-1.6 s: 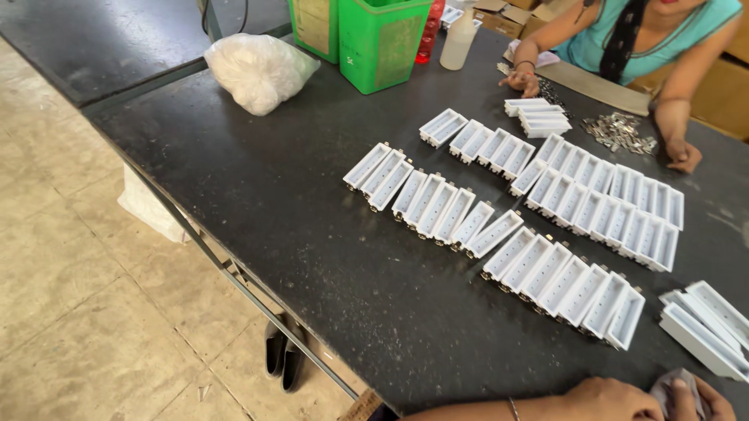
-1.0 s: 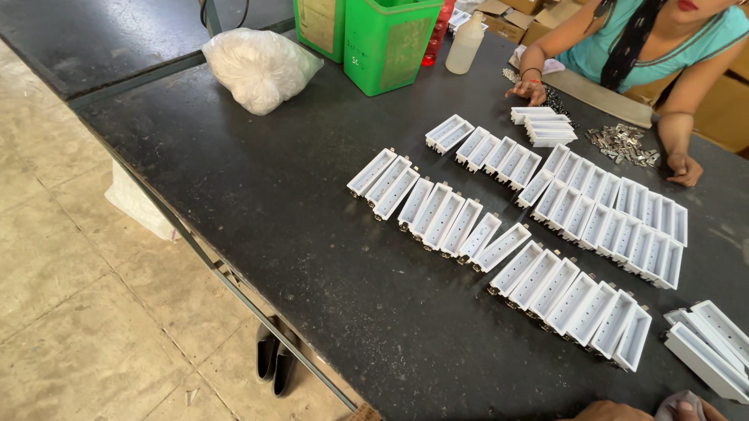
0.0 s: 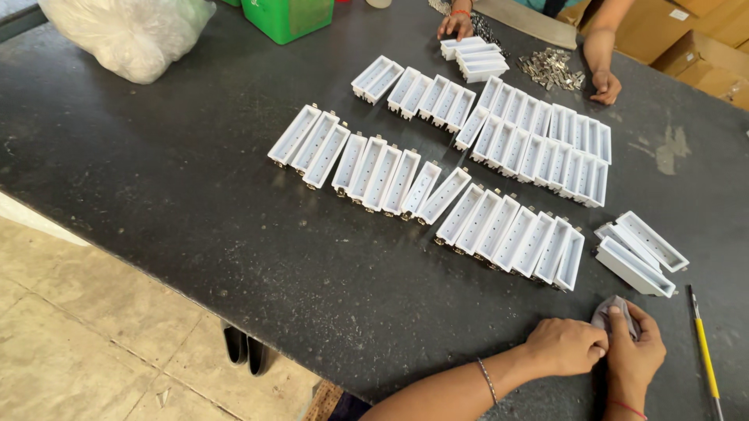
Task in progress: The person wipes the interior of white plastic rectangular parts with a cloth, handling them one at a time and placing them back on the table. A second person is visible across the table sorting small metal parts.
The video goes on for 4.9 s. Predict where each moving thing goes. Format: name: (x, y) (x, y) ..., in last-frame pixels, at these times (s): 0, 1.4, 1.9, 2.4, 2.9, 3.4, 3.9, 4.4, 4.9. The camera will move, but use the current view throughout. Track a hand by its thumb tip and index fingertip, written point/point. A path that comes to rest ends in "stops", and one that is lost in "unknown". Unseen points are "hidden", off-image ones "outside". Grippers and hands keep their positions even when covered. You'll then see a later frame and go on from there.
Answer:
white rectangular plastic housing: (634, 268) (634, 268) (634, 268) (636, 270) (634, 277) (529, 248) (521, 268) (528, 278) (527, 276)
small grey cloth: (612, 315) hidden (617, 318) (630, 303) (632, 315) (566, 324) (590, 293) (587, 297) (585, 297)
left hand: (606, 350)/(605, 349) (657, 393)/(676, 328) (595, 374)/(605, 356) (593, 335)/(598, 332) (601, 323)/(600, 289) (527, 236)/(526, 220) (525, 238)/(535, 239) (537, 248)/(538, 247) (532, 245)/(536, 247)
right hand: (616, 308)/(624, 306) (615, 310)/(621, 301) (622, 303)/(639, 296) (645, 284)/(664, 281) (646, 302)/(649, 296) (574, 310)/(557, 282) (600, 286)/(599, 272) (587, 288)/(596, 275) (583, 288)/(593, 275)

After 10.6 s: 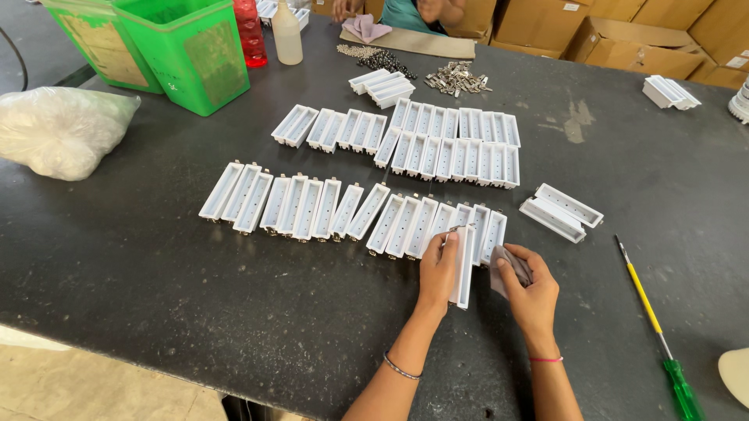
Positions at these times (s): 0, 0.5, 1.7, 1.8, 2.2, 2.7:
white rectangular plastic housing: (462, 267) (463, 267) (459, 267) (445, 255) (431, 250) (451, 263)
small grey cloth: (508, 269) (508, 269) (466, 267) (445, 285) (473, 278) (466, 268)
left hand: (452, 236)/(460, 236) (451, 236)/(460, 236) (458, 234)/(465, 225) (442, 225)/(449, 216) (421, 219)/(433, 210) (442, 231)/(456, 224)
right hand: (503, 262)/(510, 247) (502, 261)/(509, 248) (483, 283)/(470, 268) (469, 296)/(449, 283) (487, 291)/(473, 280) (476, 284)/(471, 269)

